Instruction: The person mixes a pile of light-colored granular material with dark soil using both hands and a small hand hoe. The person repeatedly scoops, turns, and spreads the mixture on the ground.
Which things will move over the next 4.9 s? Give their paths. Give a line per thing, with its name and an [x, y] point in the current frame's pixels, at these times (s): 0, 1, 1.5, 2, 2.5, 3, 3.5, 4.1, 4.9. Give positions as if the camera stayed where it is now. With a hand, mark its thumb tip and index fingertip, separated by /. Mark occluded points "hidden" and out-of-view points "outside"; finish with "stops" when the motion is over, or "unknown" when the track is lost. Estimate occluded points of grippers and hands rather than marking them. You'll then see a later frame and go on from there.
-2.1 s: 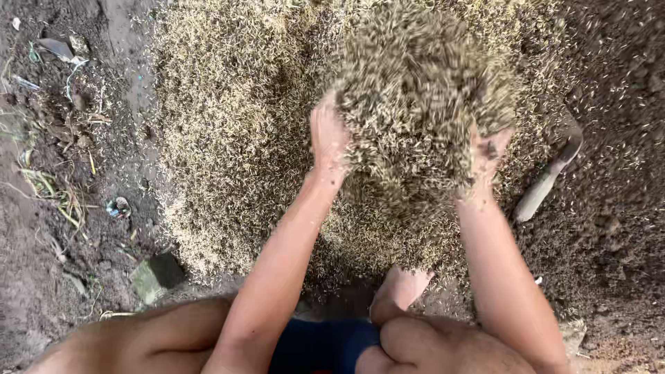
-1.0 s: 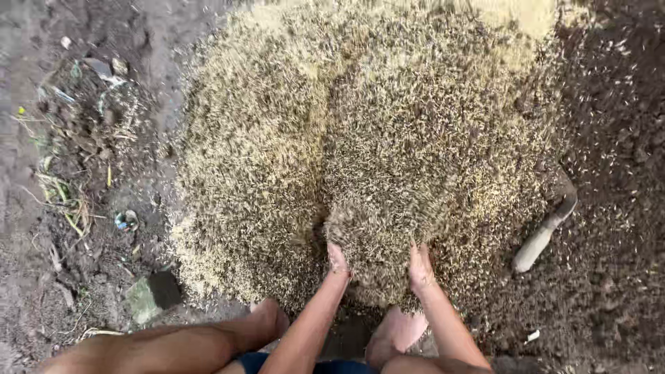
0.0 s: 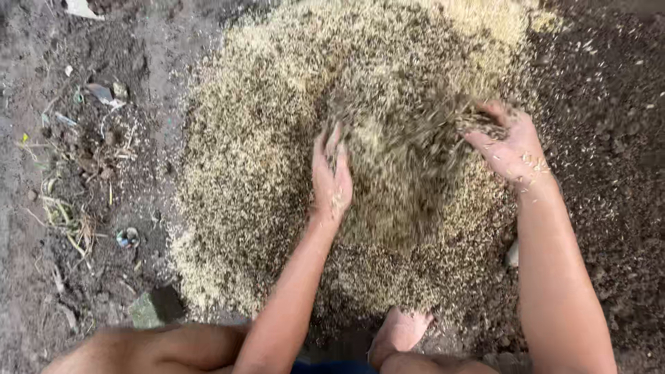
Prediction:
pile of rice husks mixed with soil: [359, 156] [362, 157] [365, 169] [352, 170] [347, 167] [361, 167] [352, 179] [359, 174] [359, 174]
handful of dark soil clods: hidden hidden hidden hidden hidden hidden [378, 167] [403, 173] [333, 186]
left hand: [343, 144]/[322, 128] [358, 191]/[355, 201] [356, 183]/[346, 156] [344, 246]/[333, 226] [341, 235]/[348, 230] [333, 144]/[330, 138] [352, 151]/[355, 165] [380, 144]/[393, 151] [343, 166]/[324, 148]
right hand: [469, 133]/[485, 101] [450, 196]/[446, 200] [479, 186]/[497, 161] [451, 245]/[458, 234] [454, 228]/[441, 225] [492, 147]/[486, 133] [435, 182]/[446, 148] [417, 186]/[423, 162] [469, 157]/[478, 137]

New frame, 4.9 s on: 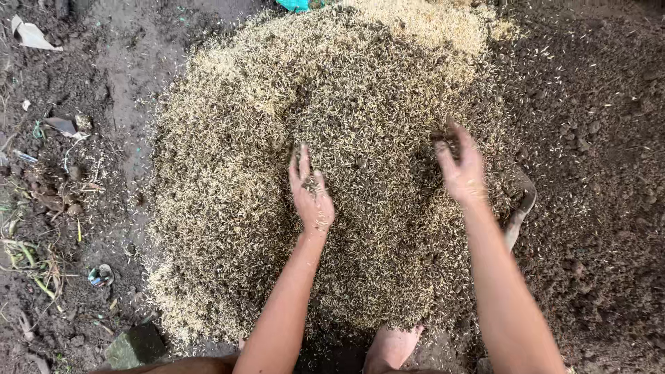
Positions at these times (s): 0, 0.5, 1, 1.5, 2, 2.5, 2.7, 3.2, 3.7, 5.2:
pile of rice husks mixed with soil: [330, 171] [338, 171] [350, 158] [350, 158] [356, 156] [342, 153] [342, 153] [342, 153] [342, 153] [329, 161]
small hand hoe: [516, 217] [516, 217] [516, 217] [548, 215] [518, 200] [516, 152] stops
handful of dark soil clods: [310, 185] [333, 170] [344, 177] [398, 186] [416, 170] [420, 168] [423, 177] [414, 192] [383, 137] hidden
left hand: [318, 165]/[297, 149] [344, 154]/[344, 144] [354, 160]/[356, 153] [410, 184]/[408, 182] [431, 179]/[416, 181] [438, 178]/[420, 174] [441, 187]/[431, 191] [432, 195]/[427, 197] [338, 117]/[382, 117] [318, 145]/[293, 143]
right hand: [436, 146]/[442, 126] [414, 164]/[416, 156] [537, 208]/[548, 213] [546, 196]/[543, 202] [512, 181]/[512, 185] [502, 143]/[517, 145] [489, 106]/[497, 93] [465, 49]/[467, 42] [415, 147]/[418, 126] [446, 54]/[457, 54]

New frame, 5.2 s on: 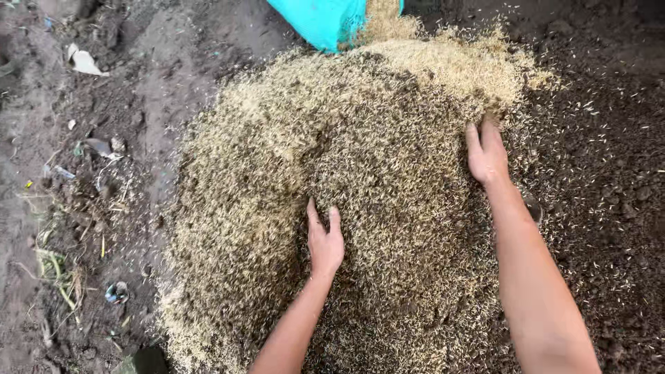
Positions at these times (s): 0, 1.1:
pile of rice husks mixed with soil: [343, 213] [337, 230]
left hand: [329, 204]/[307, 196] [348, 214]/[327, 188]
right hand: [471, 121]/[485, 119] [492, 242]/[506, 227]

